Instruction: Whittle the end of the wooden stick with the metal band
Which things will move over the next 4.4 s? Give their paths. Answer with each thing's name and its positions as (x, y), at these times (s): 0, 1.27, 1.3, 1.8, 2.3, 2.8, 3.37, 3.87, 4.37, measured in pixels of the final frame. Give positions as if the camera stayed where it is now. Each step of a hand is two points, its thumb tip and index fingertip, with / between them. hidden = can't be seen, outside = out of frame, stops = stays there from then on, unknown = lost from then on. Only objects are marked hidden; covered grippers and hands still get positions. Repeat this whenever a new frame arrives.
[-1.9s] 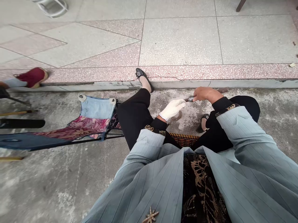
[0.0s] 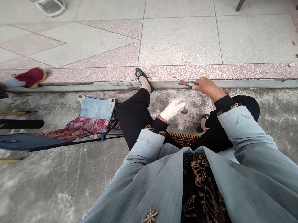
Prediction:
thin reddish stick with metal band: (199, 85) (198, 104) (196, 101) (199, 93) (194, 95) (198, 90) (193, 92) (190, 86) (205, 99)
thick bent pale wooden stick: (183, 110) (182, 114) (182, 112) (181, 112) (180, 113) (181, 113) (180, 111) (178, 105) (180, 115)
left hand: (188, 102)/(187, 108) (184, 101)/(184, 105) (184, 100)/(183, 104) (187, 105)/(186, 110) (185, 100)/(184, 104) (188, 105)/(186, 109) (181, 98)/(182, 102) (179, 95)/(180, 100) (187, 108)/(186, 110)
right hand: (192, 89)/(196, 89) (193, 109)/(195, 110) (192, 106)/(193, 107) (192, 95)/(195, 95) (189, 100)/(193, 102) (190, 92)/(194, 94) (188, 95)/(191, 98) (184, 87)/(188, 90) (194, 108)/(198, 106)

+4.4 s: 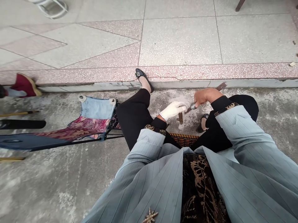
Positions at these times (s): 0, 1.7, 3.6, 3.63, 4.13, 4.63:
thin reddish stick with metal band: (205, 98) (185, 97) (173, 102) (174, 101) (177, 107) (174, 107)
thick bent pale wooden stick: (180, 115) hidden (191, 104) (191, 103) (185, 91) (183, 90)
right hand: (194, 108)/(198, 106) (179, 99)/(175, 92) (186, 100)/(188, 94) (185, 100)/(186, 93) (181, 96)/(178, 86) (181, 96)/(177, 87)

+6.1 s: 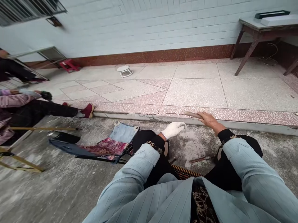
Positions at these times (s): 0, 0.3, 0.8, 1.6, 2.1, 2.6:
thick bent pale wooden stick: hidden (192, 126) (199, 112) (198, 121) (202, 127) (199, 121)
left hand: (185, 127)/(186, 128) (183, 116)/(185, 117) (193, 121)/(194, 123) (190, 121)/(190, 123) (191, 132)/(190, 135) (193, 127)/(194, 129)

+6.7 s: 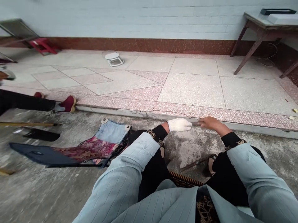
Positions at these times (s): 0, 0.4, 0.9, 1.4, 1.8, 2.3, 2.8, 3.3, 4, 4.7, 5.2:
thin reddish stick with metal band: (192, 164) (191, 159) (193, 158) (190, 157) (191, 156) (184, 151) (188, 153) (187, 153) (187, 152) (187, 153) (189, 151)
thick bent pale wooden stick: (201, 123) (206, 116) (206, 115) (210, 115) (204, 121) (200, 115) (201, 124) (198, 115) (202, 122) (201, 116) (200, 125)
left hand: (191, 128)/(188, 131) (193, 119)/(192, 124) (195, 126)/(193, 129) (195, 122)/(194, 125) (188, 127)/(188, 129) (188, 124)/(187, 127) (189, 129)/(188, 130) unknown
right hand: (199, 126)/(198, 123) (203, 118)/(197, 112) (203, 118)/(203, 114) (208, 116)/(203, 110) (204, 124)/(202, 122) (198, 119)/(193, 113) (200, 127)/(198, 125) (197, 119)/(191, 114) (200, 124)/(200, 124) (198, 117)/(195, 115) (199, 127)/(200, 127)

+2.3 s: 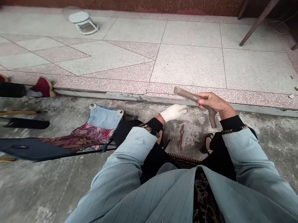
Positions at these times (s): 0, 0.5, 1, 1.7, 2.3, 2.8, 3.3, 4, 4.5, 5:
thin reddish stick with metal band: (182, 136) (185, 138) (185, 138) (185, 138) (185, 138) (187, 136) (187, 136) (193, 134) (191, 132) (195, 131)
thick bent pale wooden stick: (199, 100) (199, 108) (198, 100) (200, 105) (200, 99) (198, 109) (202, 102) (199, 118) (206, 99) (200, 118)
right hand: (198, 104)/(191, 97) (199, 111)/(196, 109) (196, 104)/(190, 98) (198, 108)/(199, 107) (196, 102)/(193, 98) (198, 112)/(198, 111) (200, 106)/(198, 106) (202, 122)/(197, 122) (200, 101)/(202, 101) (202, 122)/(197, 119)

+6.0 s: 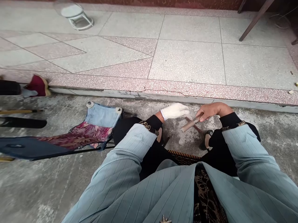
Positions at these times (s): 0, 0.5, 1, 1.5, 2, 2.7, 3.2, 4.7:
thin reddish stick with metal band: (196, 127) (194, 124) (196, 123) (195, 122) (196, 122) (195, 115) stops
thick bent pale wooden stick: (198, 119) (204, 94) (199, 115) (202, 95) (200, 116) (203, 98) (197, 116) (203, 92)
left hand: (190, 112)/(186, 116) (193, 111)/(187, 116) (189, 110)/(187, 113) (192, 113)/(187, 118) (191, 113)/(186, 117) (193, 114)/(188, 120) (188, 104)/(184, 109) (192, 108)/(187, 114)
right hand: (202, 121)/(199, 121) (199, 95)/(200, 95) (201, 118)/(199, 119) (198, 98)/(198, 98) (201, 119)/(201, 120) (200, 101)/(201, 101) (201, 119)/(195, 118) (201, 94)/(199, 93)

